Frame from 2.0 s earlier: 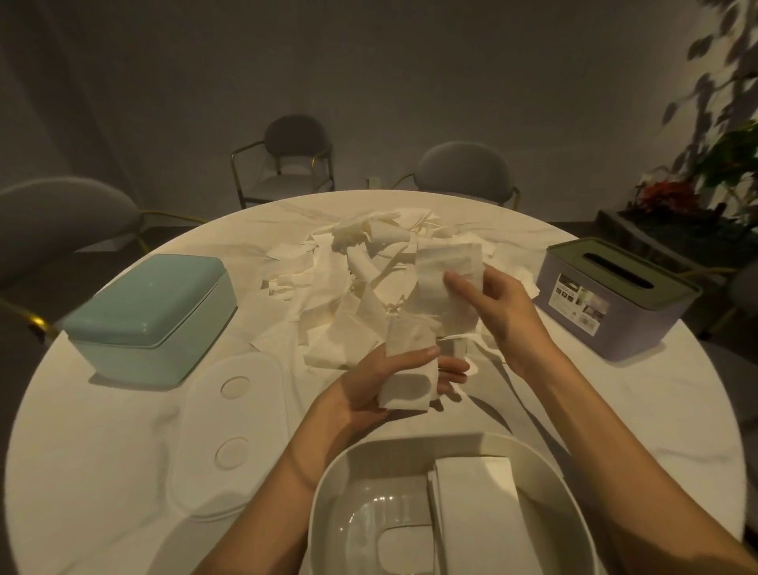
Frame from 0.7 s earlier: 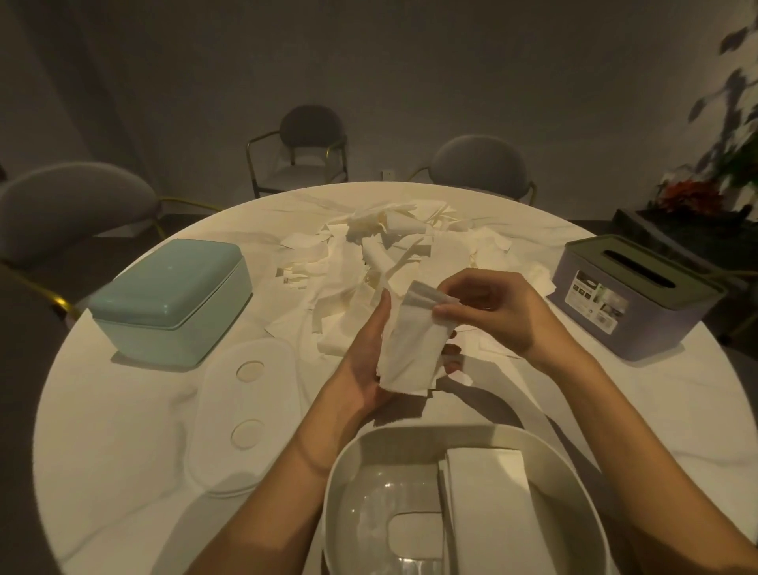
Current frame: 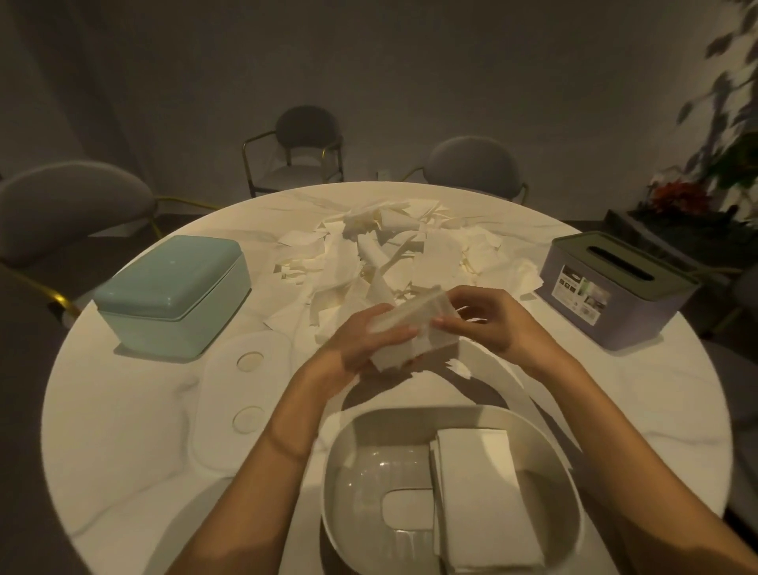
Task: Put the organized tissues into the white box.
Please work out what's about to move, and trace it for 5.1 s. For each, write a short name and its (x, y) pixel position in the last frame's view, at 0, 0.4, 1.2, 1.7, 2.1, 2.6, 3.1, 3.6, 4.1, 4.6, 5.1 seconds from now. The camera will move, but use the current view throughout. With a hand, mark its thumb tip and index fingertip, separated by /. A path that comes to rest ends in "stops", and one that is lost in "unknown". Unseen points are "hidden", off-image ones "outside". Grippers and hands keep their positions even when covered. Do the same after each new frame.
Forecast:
stack of folded white tissues: (413, 328) (425, 337) (420, 347) (310, 306) (289, 304) (307, 306) (379, 345) (376, 341) (367, 317) (367, 324) (371, 329)
small bunch of white tissues: hidden hidden hidden (362, 314) (349, 311) (379, 286) (411, 301) (432, 291) (427, 301) (433, 313) (438, 321)
left hand: (423, 328)/(416, 320) (412, 303)/(411, 323) (397, 279)/(408, 326) (302, 261)/(329, 270) (277, 261)/(303, 268) (310, 273)/(329, 290) (380, 284)/(422, 317) (394, 310)/(418, 324) (398, 313)/(400, 295) (395, 325)/(390, 303) (350, 277)/(399, 294)
right hand: (438, 316)/(432, 307) (433, 349)/(437, 304) (436, 331)/(433, 289) (370, 300)/(372, 262) (352, 332)/(363, 301) (391, 269)/(389, 260) (385, 296)/(382, 276) (413, 294)/(410, 281) (398, 291)/(405, 285) (401, 303)/(405, 297) (380, 297)/(387, 295)

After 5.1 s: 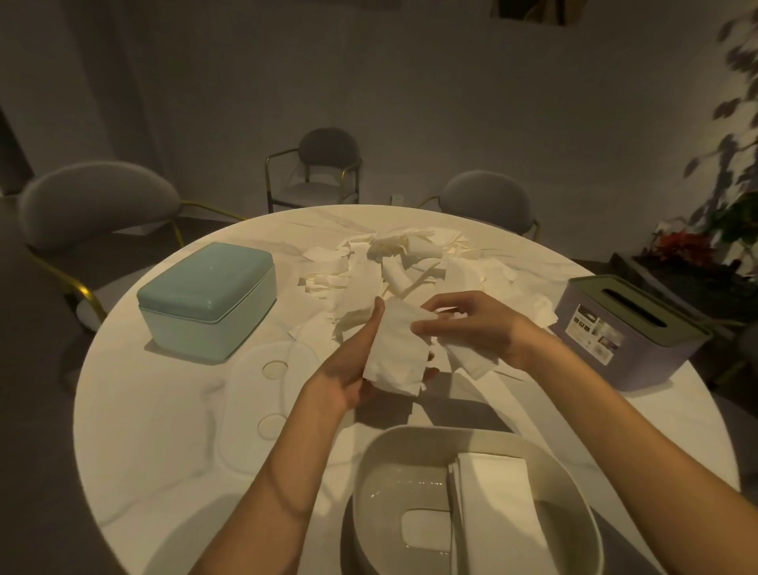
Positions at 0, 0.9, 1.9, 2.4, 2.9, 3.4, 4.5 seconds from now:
stack of folded white tissues: (397, 350) (401, 341) (407, 354) (318, 320) (319, 324) (341, 327) (394, 365)
small bunch of white tissues: (464, 347) (444, 337) (412, 342) hidden hidden hidden hidden
large bunch of white tissues: hidden hidden hidden (370, 320) (378, 314) (409, 275) (427, 297)
left hand: (382, 298)/(426, 319) (429, 334)/(427, 317) (399, 298)/(442, 323) (314, 280)/(334, 289) (322, 284)/(340, 303) (345, 294)/(360, 301) (398, 313)/(416, 310)
right hand: (410, 319)/(415, 318) (436, 321)/(434, 310) (412, 321)/(415, 313) (376, 321)/(361, 295) (389, 287)/(385, 280) (429, 242)/(422, 244) (449, 258)/(443, 255)

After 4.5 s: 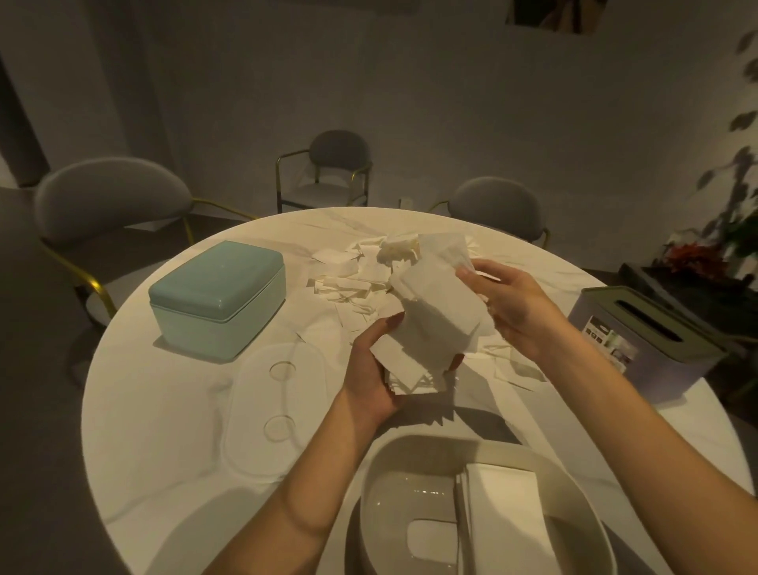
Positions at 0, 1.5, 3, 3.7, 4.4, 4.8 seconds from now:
stack of folded white tissues: (403, 370) (386, 361) (398, 376) (405, 379) (404, 364) (411, 356)
large bunch of white tissues: (438, 302) (443, 339) (449, 329) (450, 352) (457, 334) (474, 325)
left hand: (409, 318)/(426, 315) (396, 324)/(421, 324) (416, 329)/(435, 328) (408, 309)/(449, 325) (408, 314)/(440, 316) (417, 335)/(423, 329)
right hand: (462, 263)/(456, 260) (450, 326)/(455, 311) (457, 283)/(451, 278) (428, 322)/(429, 302) (459, 313)/(461, 297) (483, 307)/(473, 306)

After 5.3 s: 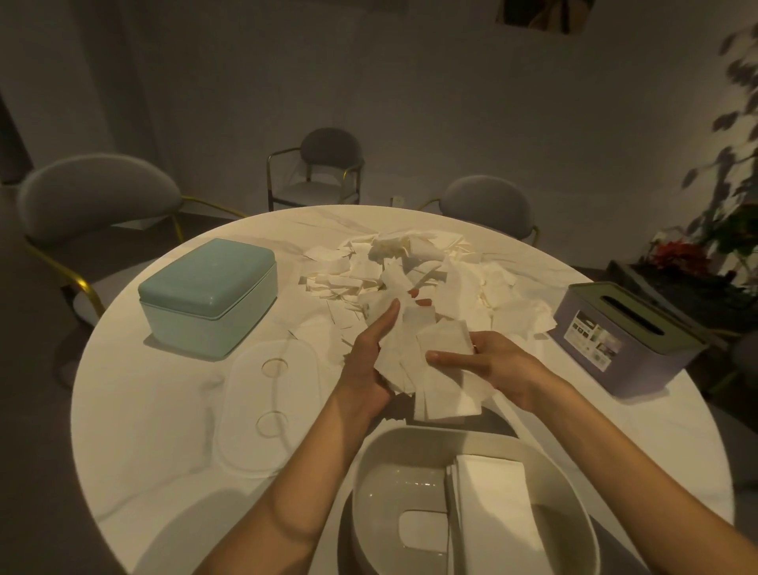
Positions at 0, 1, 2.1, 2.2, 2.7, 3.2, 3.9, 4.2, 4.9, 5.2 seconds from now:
stack of folded white tissues: (400, 353) (391, 346) (405, 370) (406, 364) (405, 351) (401, 353) (406, 355) (401, 364) (405, 376) (405, 362)
large bunch of white tissues: (450, 370) (456, 350) (462, 346) (470, 344) (483, 372) (480, 365) (477, 360) (481, 347) (486, 358) (491, 332)
left hand: (398, 306)/(423, 300) (396, 312)/(405, 307) (425, 325)/(440, 331) (420, 335)/(433, 336) (427, 324)/(430, 316) (400, 311)/(416, 307) (398, 298)/(429, 307) (384, 298)/(432, 313) (431, 343)/(439, 348) (419, 350)/(426, 344)
right hand: (427, 354)/(431, 348) (448, 324)/(453, 318) (429, 320)/(445, 304) (446, 309)/(460, 304) (440, 334)/(445, 329) (455, 329)/(458, 323) (432, 315)/(437, 317) (460, 295)/(453, 300) (437, 323)/(437, 320) (459, 282)/(457, 287)

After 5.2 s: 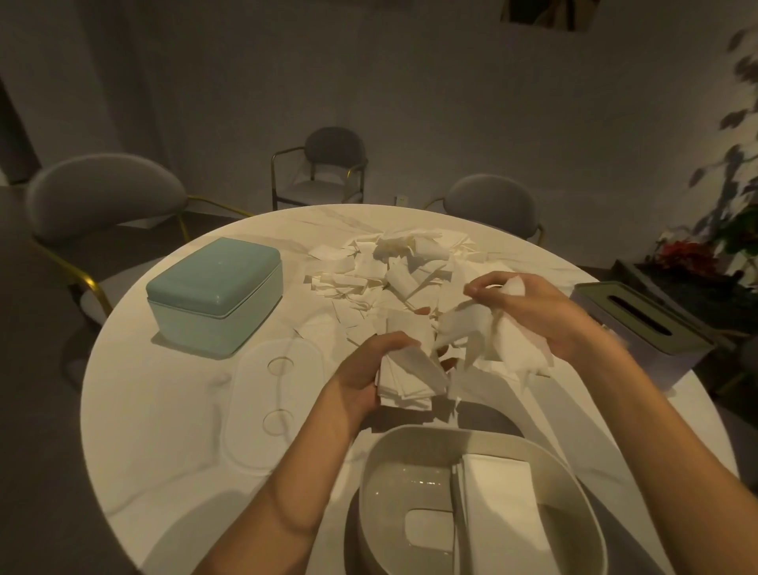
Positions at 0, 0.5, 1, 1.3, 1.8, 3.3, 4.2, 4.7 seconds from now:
stack of folded white tissues: (411, 362) (411, 356) (415, 358) (416, 361) (423, 370) (429, 367) (434, 374) (432, 363)
large bunch of white tissues: (497, 332) (492, 374) (490, 394) (490, 388) (476, 337) (456, 345) (442, 344) (467, 282)
left hand: (425, 349)/(431, 343) (396, 307)/(432, 315) (398, 313)/(429, 319) (416, 313)/(436, 322) (432, 345)/(448, 344) (430, 322)/(437, 322) (442, 321)/(472, 342) (456, 374)/(466, 357)
right hand: (466, 282)/(463, 286) (438, 329)/(436, 326) (430, 356)/(414, 354) (433, 338)/(422, 338) (439, 274)/(432, 278) (446, 341)/(465, 333) (442, 309)/(432, 311) (481, 246)/(467, 242)

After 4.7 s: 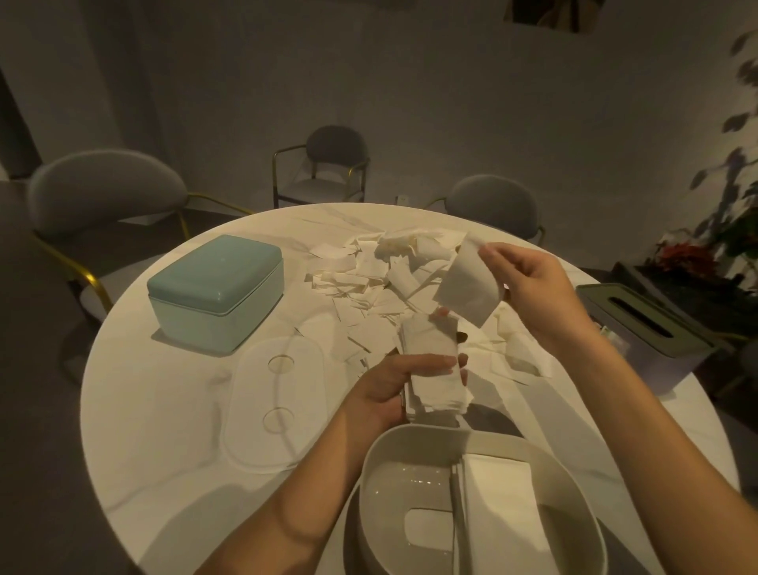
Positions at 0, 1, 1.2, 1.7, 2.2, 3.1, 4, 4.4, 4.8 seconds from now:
stack of folded white tissues: (432, 363) (353, 335) (344, 332) (333, 330) (334, 330) (353, 337) (408, 368) (414, 373) (421, 369)
few folded white tissues: hidden (444, 363) (445, 361) (401, 354) (401, 363) (397, 369) (428, 328) (429, 337) (425, 351)
left hand: (457, 374)/(467, 357) (353, 309)/(372, 300) (343, 306)/(360, 299) (334, 302)/(347, 295) (335, 303)/(351, 301) (369, 311)/(383, 315) (417, 325)/(435, 323) (409, 312)/(431, 321) (401, 296)/(450, 323)
right hand: (484, 246)/(469, 241) (448, 383)/(462, 370) (438, 347)/(445, 335) (389, 356)/(388, 335) (395, 381)/(394, 341) (407, 338)/(396, 322) (430, 293)/(425, 295) (434, 313)/(431, 306) (436, 328)/(439, 321)

